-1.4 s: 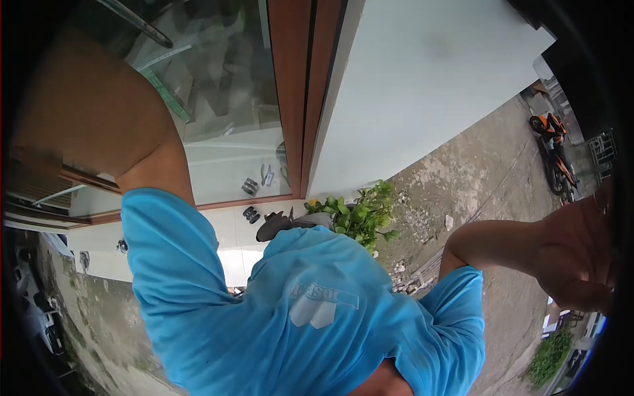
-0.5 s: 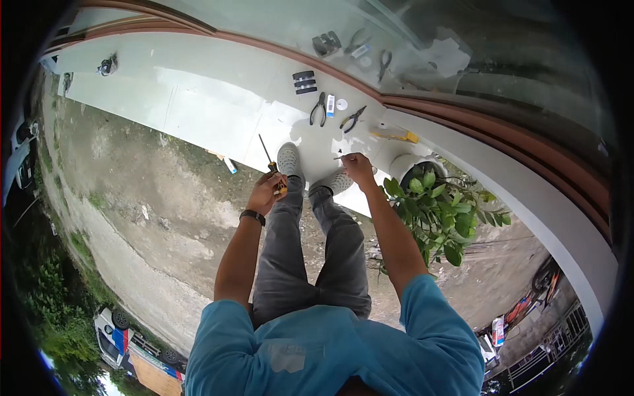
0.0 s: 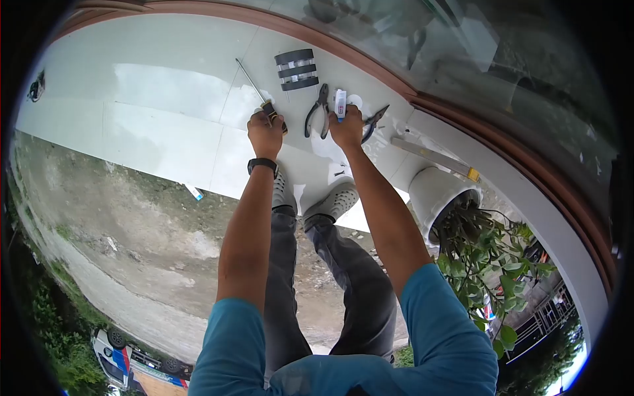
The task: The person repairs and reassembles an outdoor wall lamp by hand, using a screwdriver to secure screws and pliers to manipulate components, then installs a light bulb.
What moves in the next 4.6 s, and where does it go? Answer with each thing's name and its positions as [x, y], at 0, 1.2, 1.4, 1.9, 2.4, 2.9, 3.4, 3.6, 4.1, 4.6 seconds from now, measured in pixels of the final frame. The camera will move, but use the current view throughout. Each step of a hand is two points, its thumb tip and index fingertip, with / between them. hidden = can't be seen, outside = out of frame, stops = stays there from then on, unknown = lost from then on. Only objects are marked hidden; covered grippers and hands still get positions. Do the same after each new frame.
yellow and black screwdriver: [266, 106] [286, 101] stops
small white and blue bulb box: [341, 103] [357, 191] [353, 198] [374, 190] [407, 181] [398, 185] [396, 183] [390, 184] [412, 177] [412, 178]
left hand: [276, 116]/[261, 115] [322, 185]/[328, 177] [328, 176]/[342, 175] [350, 173]/[364, 175] [390, 200]/[391, 184] [391, 216]/[394, 200] [377, 189]/[385, 178] [373, 176]/[391, 174] [404, 202]/[408, 182] [411, 202]/[414, 191]
right hand: [330, 114]/[347, 107] [360, 206]/[364, 185] [365, 220]/[370, 197] [383, 216]/[402, 198] [431, 192]/[430, 189] [427, 195]/[428, 191] [422, 209]/[433, 207] [404, 218]/[430, 220] [448, 198]/[448, 194] [447, 196]/[444, 194]

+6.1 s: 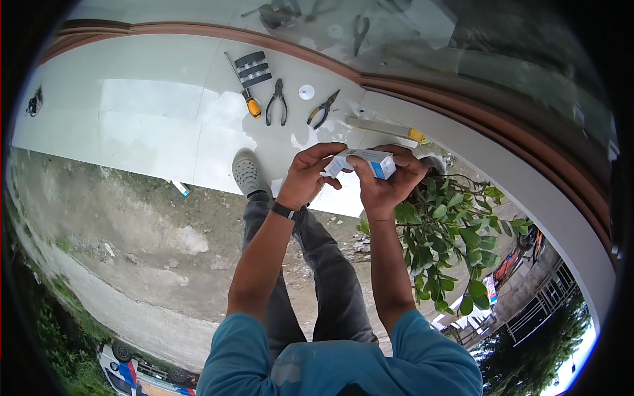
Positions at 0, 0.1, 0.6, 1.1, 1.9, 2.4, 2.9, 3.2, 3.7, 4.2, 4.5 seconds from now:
small white and blue bulb box: [365, 163] [363, 160] [383, 155] [341, 101] [341, 101] [341, 101] [341, 101] [341, 101] [341, 101] hidden hidden
clear LED bulb with pink ring: hidden hidden [332, 150] [385, 240] hidden hidden hidden hidden hidden hidden hidden
left hand: [330, 157]/[341, 144] [329, 156]/[338, 143] [321, 154]/[328, 138] [346, 253]/[349, 230] [456, 365]/[468, 353] [467, 355]/[470, 344] [454, 347]/[463, 333] [453, 359]/[467, 345] [458, 391]/[473, 379] [472, 382]/[487, 368] [473, 378]/[489, 363]
right hand: [350, 161]/[398, 158] [351, 158]/[393, 158] [395, 147]/[410, 156] [400, 266]/[407, 233] unknown

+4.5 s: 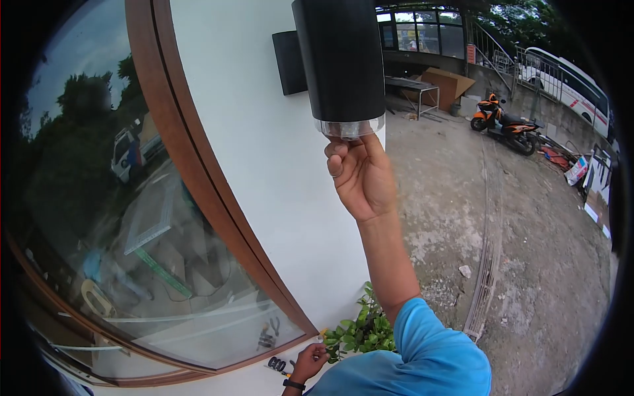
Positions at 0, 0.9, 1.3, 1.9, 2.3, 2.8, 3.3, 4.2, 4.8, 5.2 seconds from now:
left hand: [328, 356]/[323, 347] [334, 359]/[330, 350] [334, 362]/[329, 352] [335, 363]/[330, 354] [335, 364]/[331, 355] [323, 229]/[313, 211] [354, 129]/[350, 131] [360, 125]/[355, 133] stops
right hand: [369, 125]/[344, 120] [371, 121]/[351, 118] [365, 122]/[345, 118] [366, 123]/[345, 120] [372, 122]/[347, 125] [367, 118]/[335, 136] [367, 118]/[343, 137] [374, 123]/[349, 135] stops

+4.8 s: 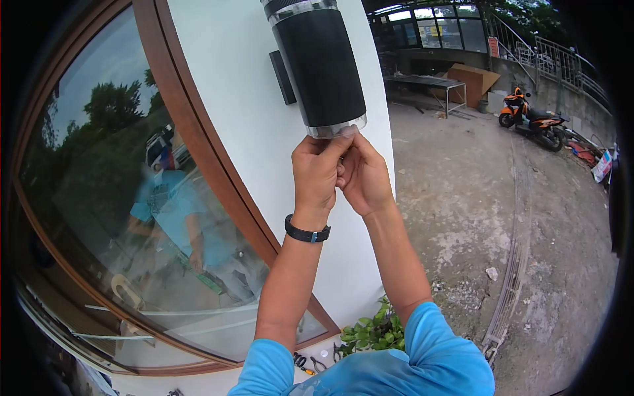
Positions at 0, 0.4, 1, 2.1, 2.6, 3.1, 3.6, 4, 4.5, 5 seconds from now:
left hand: [342, 129]/[343, 136] [341, 130]/[342, 137] [341, 131]/[344, 136] [343, 131]/[344, 132] [333, 128]/[344, 136] [339, 130]/[346, 139] [313, 169]/[309, 149] [295, 193]/[292, 170] [283, 208]/[281, 183] [268, 328]/[261, 312]
right hand: [359, 127]/[336, 140] [362, 127]/[339, 139] [359, 128]/[337, 139] [364, 126]/[337, 142] [360, 128]/[338, 145] [358, 129]/[334, 150] [354, 128]/[333, 146] [352, 129]/[337, 143] [354, 128]/[334, 140] [349, 138]/[318, 151]

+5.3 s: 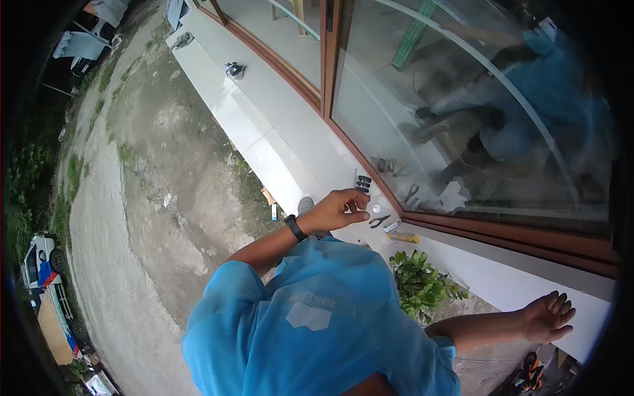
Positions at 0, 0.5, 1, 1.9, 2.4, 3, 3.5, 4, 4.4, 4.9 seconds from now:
left hand: [366, 216]/[368, 202] [277, 10]/[282, 7] outside outside outside unknown
right hand: [570, 329]/[568, 311] [461, 24]/[459, 27] outside outside outside outside outside outside outside outside

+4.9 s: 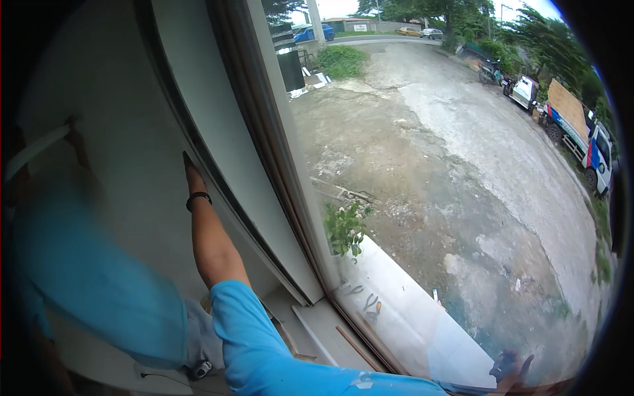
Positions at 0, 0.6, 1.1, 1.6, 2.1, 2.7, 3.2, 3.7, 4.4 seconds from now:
left hand: [183, 152]/[186, 151] [180, 150]/[183, 154] [181, 150]/[183, 155] [181, 148]/[183, 152] [180, 148]/[182, 154] [180, 149]/[183, 155] [181, 151]/[187, 152] [181, 149]/[186, 152] [235, 235]/[241, 216]

